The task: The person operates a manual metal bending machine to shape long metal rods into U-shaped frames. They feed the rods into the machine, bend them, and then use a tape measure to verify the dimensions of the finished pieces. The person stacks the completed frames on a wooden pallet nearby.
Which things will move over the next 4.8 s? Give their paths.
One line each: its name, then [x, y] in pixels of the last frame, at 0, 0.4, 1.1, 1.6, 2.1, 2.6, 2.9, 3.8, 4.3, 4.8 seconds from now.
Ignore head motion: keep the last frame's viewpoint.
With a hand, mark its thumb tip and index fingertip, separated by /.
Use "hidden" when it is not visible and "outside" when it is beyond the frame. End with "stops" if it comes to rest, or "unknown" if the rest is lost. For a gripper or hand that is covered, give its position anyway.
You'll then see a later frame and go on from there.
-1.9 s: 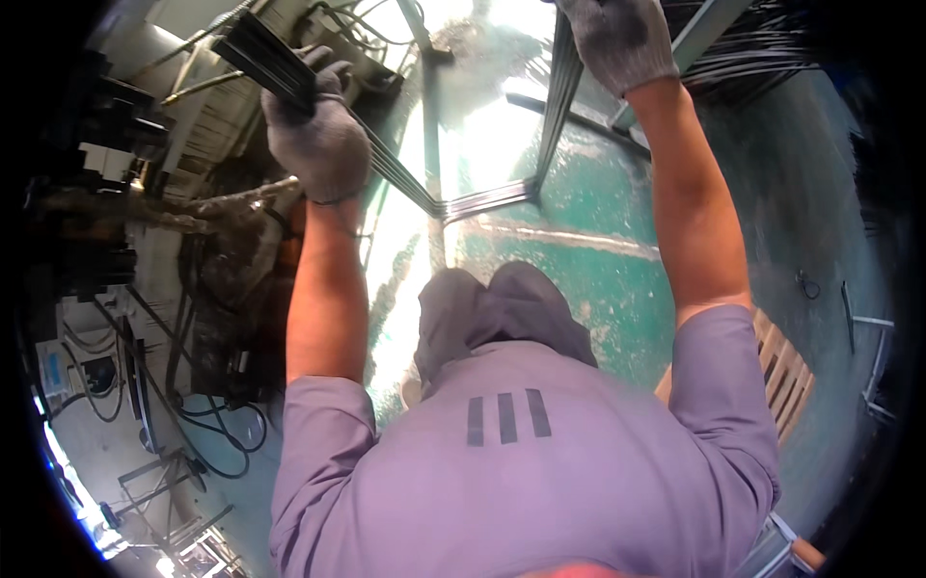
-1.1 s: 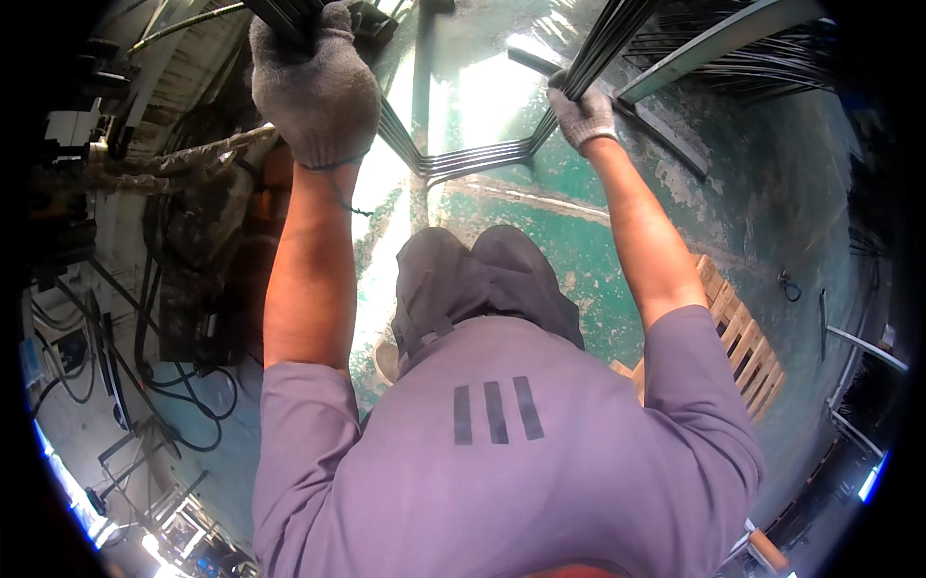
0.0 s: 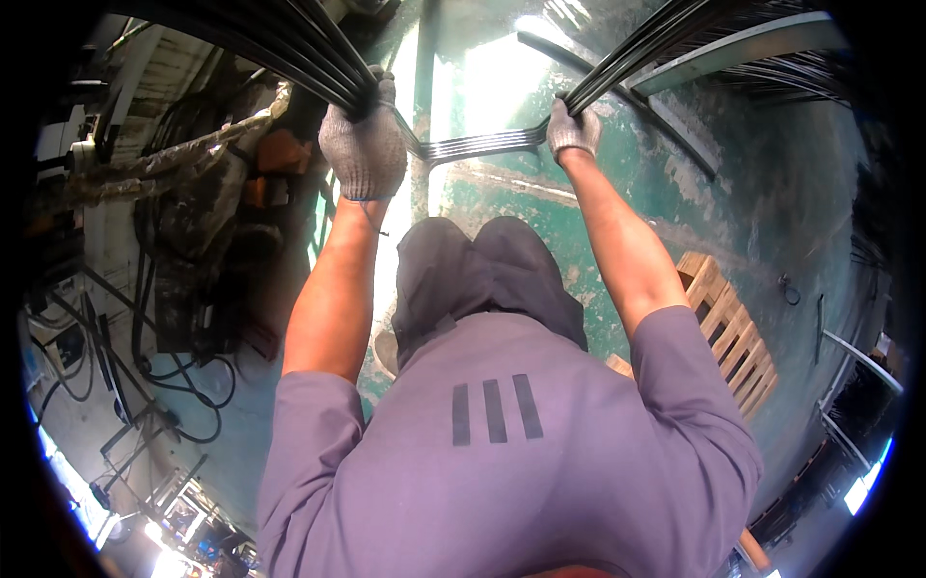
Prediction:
bundle of black U-shaped metal tubes: [482, 143] [485, 147] [489, 146] [489, 148] [494, 151] [490, 151] [481, 152] [517, 172] [524, 192] [473, 234]
left hand: [386, 84]/[381, 74] [384, 96]/[380, 83] [382, 95]/[376, 84] [382, 97]/[379, 89] [384, 99]/[381, 89] [380, 99]/[375, 91] [389, 94]/[380, 88] [347, 24]/[332, 6] [313, 6]/outside [343, 62]/[325, 52]
right hand: [556, 102]/[558, 97] [556, 107]/[557, 101] [553, 105]/[556, 98] [555, 104]/[557, 106] [550, 110]/[553, 105] [543, 111]/[546, 103] [546, 111]/[552, 103] outside outside [692, 33]/[677, 60]

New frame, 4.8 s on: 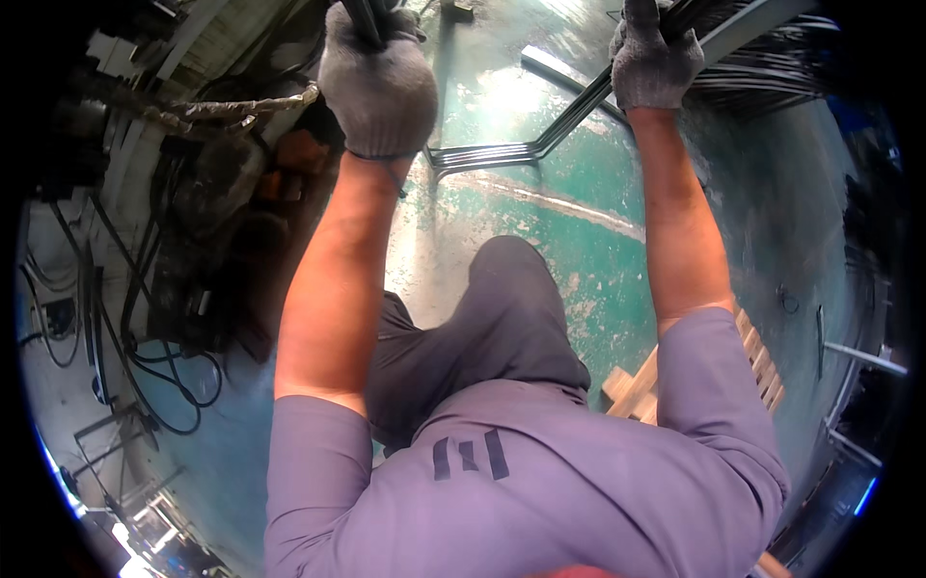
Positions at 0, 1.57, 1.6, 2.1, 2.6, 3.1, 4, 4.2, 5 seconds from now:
left hand: [403, 11]/[393, 1] [161, 389]/[137, 379] [186, 376]/[166, 367] [456, 302]/[443, 275] [738, 192]/[678, 155] [838, 94]/[787, 93] unknown

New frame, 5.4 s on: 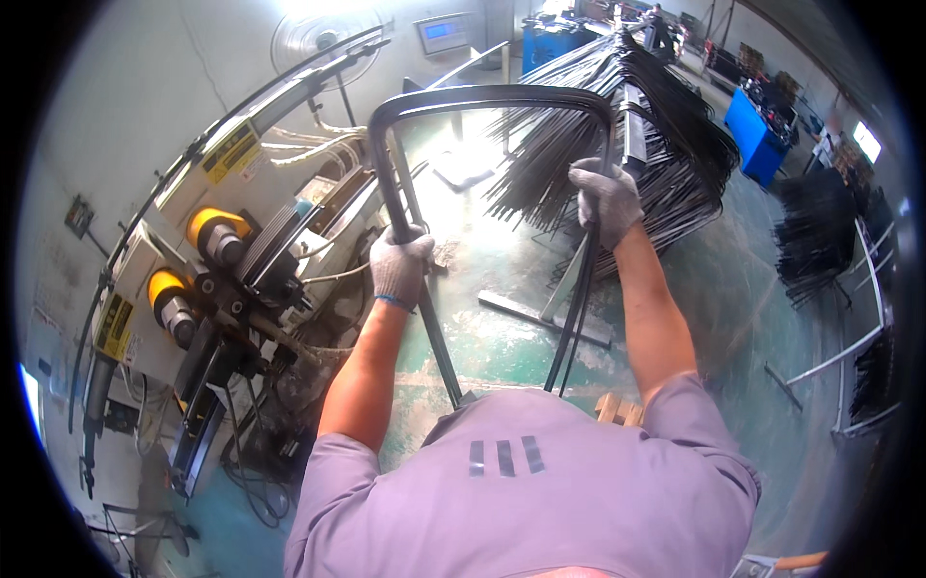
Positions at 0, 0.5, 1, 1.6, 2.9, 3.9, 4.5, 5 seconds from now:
bundle of black U-shaped metal tubes: [492, 97] [477, 98] [472, 97] [499, 139] [572, 275] [582, 251] stops
left hand: [431, 239]/[425, 235] [422, 248]/[416, 244] [415, 227]/[407, 218] [430, 233]/[421, 225] [522, 262]/[524, 255] [509, 323]/[500, 321] [377, 288]/[373, 283] [238, 227]/[235, 221]
right hand: [574, 172]/[575, 170] [560, 169]/[562, 167] [562, 156]/[563, 153] [573, 180]/[574, 178] [615, 293]/[614, 289] [614, 290]/[627, 281] [478, 276]/[480, 267] [273, 163]/[277, 150]

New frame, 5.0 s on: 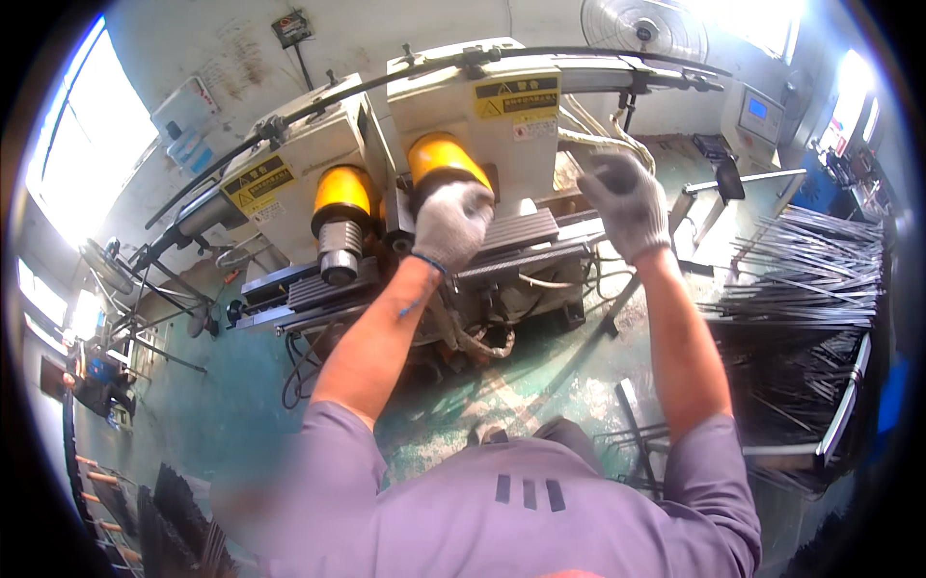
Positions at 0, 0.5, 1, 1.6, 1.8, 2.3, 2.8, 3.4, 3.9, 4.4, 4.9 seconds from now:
green tape measure: hidden hidden [510, 8] [574, 258] [591, 336] [649, 449] [685, 486] [684, 484] [677, 470] [619, 419] [592, 438]
left hand: [486, 208]/[487, 197] [501, 210]/[502, 209] [495, 199]/[491, 204] [560, 279]/[566, 263] [599, 339]/[608, 327] [662, 448]/[669, 426] [691, 497]/[693, 480] [675, 502]/[696, 495] [686, 483]/[677, 477] [628, 433]/[618, 431] [601, 447]/[593, 446]
right hand: [585, 180]/[596, 161] [493, 33]/[508, 31] [493, 16]/[505, 14] [562, 283]/[603, 218] [579, 357]/[628, 304] [636, 458]/[676, 435] [681, 505]/[690, 495] [683, 483]/[685, 480] [676, 475]/[679, 480] [719, 498]/[715, 501] [718, 493]/[717, 497]

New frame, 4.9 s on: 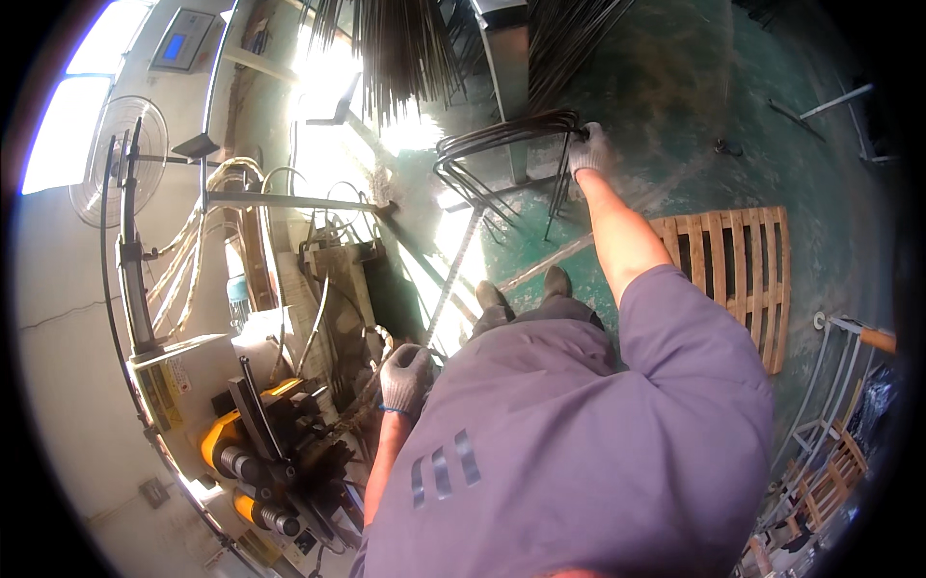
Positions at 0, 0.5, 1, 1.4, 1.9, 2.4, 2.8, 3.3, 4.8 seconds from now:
green tape measure: [414, 361] [398, 342] [378, 276] [374, 237] [359, 243] [306, 218] [314, 177] [321, 165] [270, 181]
single black U-shaped metal tube: hidden [494, 157] [479, 98] [474, 64] [450, 89] [575, 19] outside outside outside
left hand: [426, 351]/[428, 354] [412, 331]/[414, 335] [396, 269]/[395, 267] [394, 234]/[393, 232] [392, 221]/[391, 217] [342, 195]/[344, 188] [323, 188]/[322, 182] [321, 180]/[316, 177] [306, 151]/[312, 146]
right hand: [575, 133]/[583, 132] [562, 175]/[565, 171] [576, 166]/[561, 141] [617, 164]/[601, 109] [650, 176]/[623, 108] [877, 167]/[819, 88] unknown

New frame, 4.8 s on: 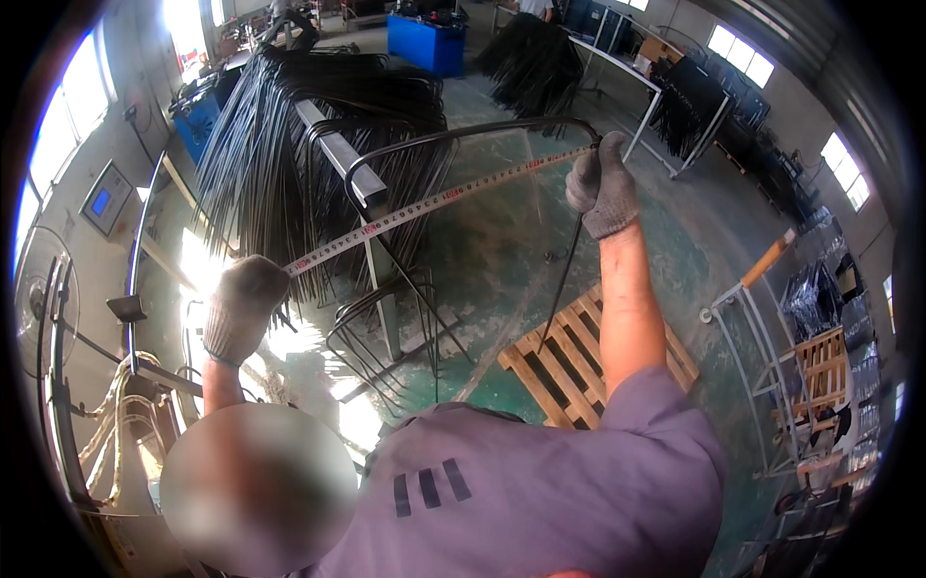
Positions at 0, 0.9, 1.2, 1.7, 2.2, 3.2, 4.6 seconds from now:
green tape measure: [266, 283] [272, 253] [275, 230] [266, 237] [268, 242] [275, 228] [263, 241]
single black U-shaped metal tube: [470, 130] [497, 102] [514, 84] [526, 92] [518, 98] [521, 104] [518, 107]
left hand: [276, 279]/[276, 281] [292, 248]/[289, 246] [289, 230]/[285, 229] [277, 234]/[271, 235] [282, 241]/[274, 241] [289, 229]/[286, 228] [282, 237]/[274, 241]
right hand: [619, 134]/[588, 172] [659, 105]/[643, 160] [675, 107]/[660, 165] [688, 114]/[669, 169] [673, 111]/[659, 165] [673, 115]/[659, 167] [677, 119]/[663, 174]

